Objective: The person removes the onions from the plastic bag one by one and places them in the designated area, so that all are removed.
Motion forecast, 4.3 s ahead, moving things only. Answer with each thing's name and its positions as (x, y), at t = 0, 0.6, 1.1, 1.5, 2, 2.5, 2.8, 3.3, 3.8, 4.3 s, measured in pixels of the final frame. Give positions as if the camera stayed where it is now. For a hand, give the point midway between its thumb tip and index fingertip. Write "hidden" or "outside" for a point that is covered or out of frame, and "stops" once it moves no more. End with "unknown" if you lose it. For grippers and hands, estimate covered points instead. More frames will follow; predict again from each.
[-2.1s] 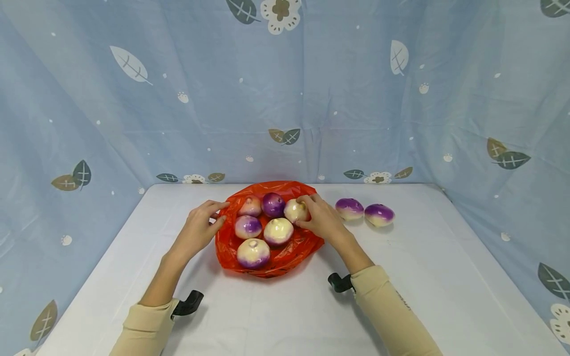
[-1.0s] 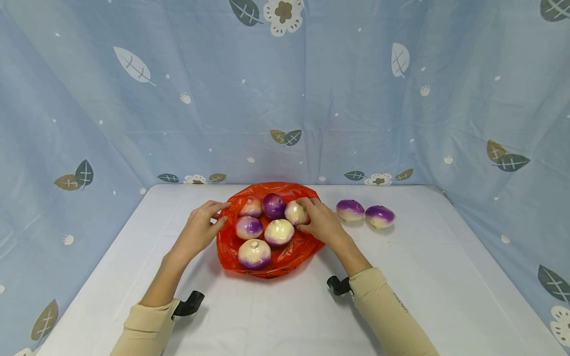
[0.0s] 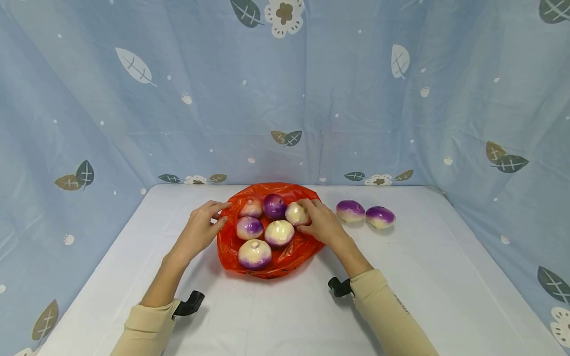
cream and purple onion: (298, 213) (298, 213) (299, 213) (300, 214) (303, 211) (312, 209) (319, 207) (333, 205) (354, 201) (374, 201)
right hand: (296, 216) (296, 217) (297, 217) (298, 217) (302, 214) (310, 213) (317, 212) (334, 210) (356, 206) (377, 206)

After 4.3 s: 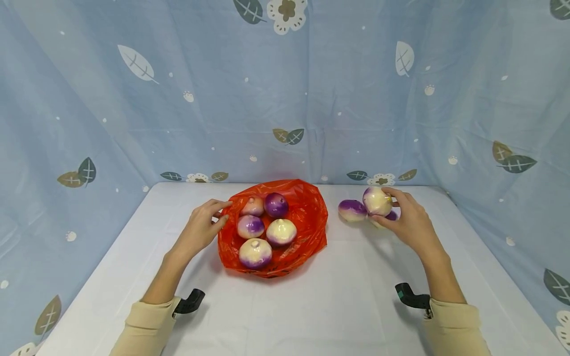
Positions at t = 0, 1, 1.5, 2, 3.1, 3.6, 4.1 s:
cream and purple onion: (377, 201) (411, 204) (415, 211) (416, 216) (410, 221) stops
right hand: (380, 206) (413, 207) (417, 213) (419, 218) (411, 222) stops

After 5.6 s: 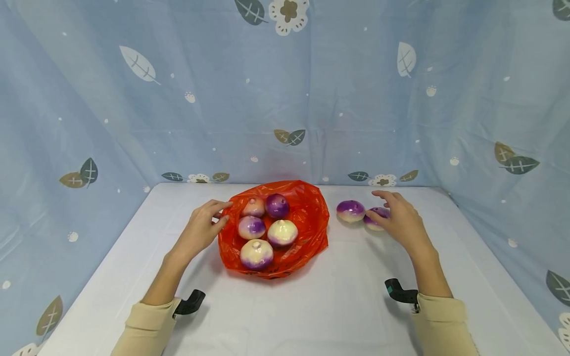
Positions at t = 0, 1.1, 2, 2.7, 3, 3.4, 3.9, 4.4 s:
right hand: (372, 205) (313, 218) (289, 227) (280, 233) stops

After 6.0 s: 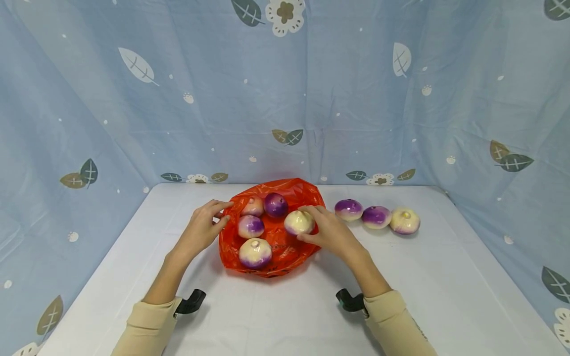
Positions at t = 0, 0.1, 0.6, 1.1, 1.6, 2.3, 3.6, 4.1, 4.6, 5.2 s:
cream and purple onion: (299, 222) (301, 221) (311, 218) (324, 214) (343, 211) (372, 207) (426, 209) (436, 216) (437, 223) (436, 226)
right hand: (297, 225) (298, 224) (309, 220) (324, 217) (343, 213) (375, 210) (430, 211) (441, 215) (441, 222) (439, 225)

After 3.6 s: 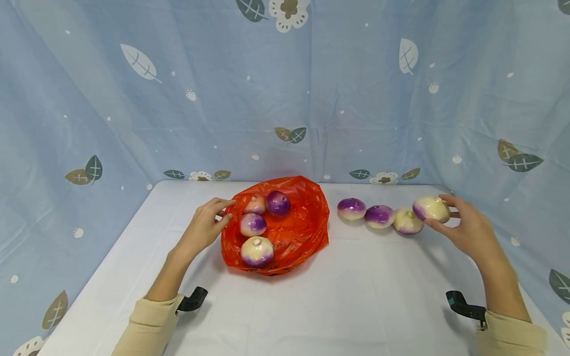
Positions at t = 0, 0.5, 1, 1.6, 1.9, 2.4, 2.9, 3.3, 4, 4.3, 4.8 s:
cream and purple onion: (431, 210) (441, 216) (441, 223) (440, 227) (441, 227) (439, 226) (433, 224) (427, 223) stops
right hand: (435, 211) (446, 216) (445, 223) (444, 225) (445, 226) (445, 227) (438, 226) (432, 224) (435, 224) (436, 218) (426, 210)

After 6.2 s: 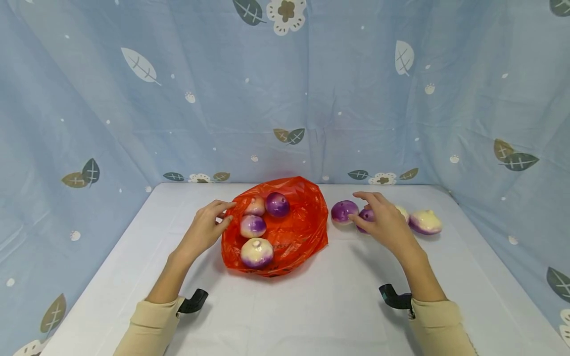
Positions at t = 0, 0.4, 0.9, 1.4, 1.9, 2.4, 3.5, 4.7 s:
cream and purple onion: (256, 253) (256, 253) (256, 253) (256, 253) (256, 253) (256, 253) (257, 251) (269, 245)
right hand: (352, 208) (329, 209) (312, 211) (304, 218) (290, 226) (275, 236) (256, 252) (267, 249)

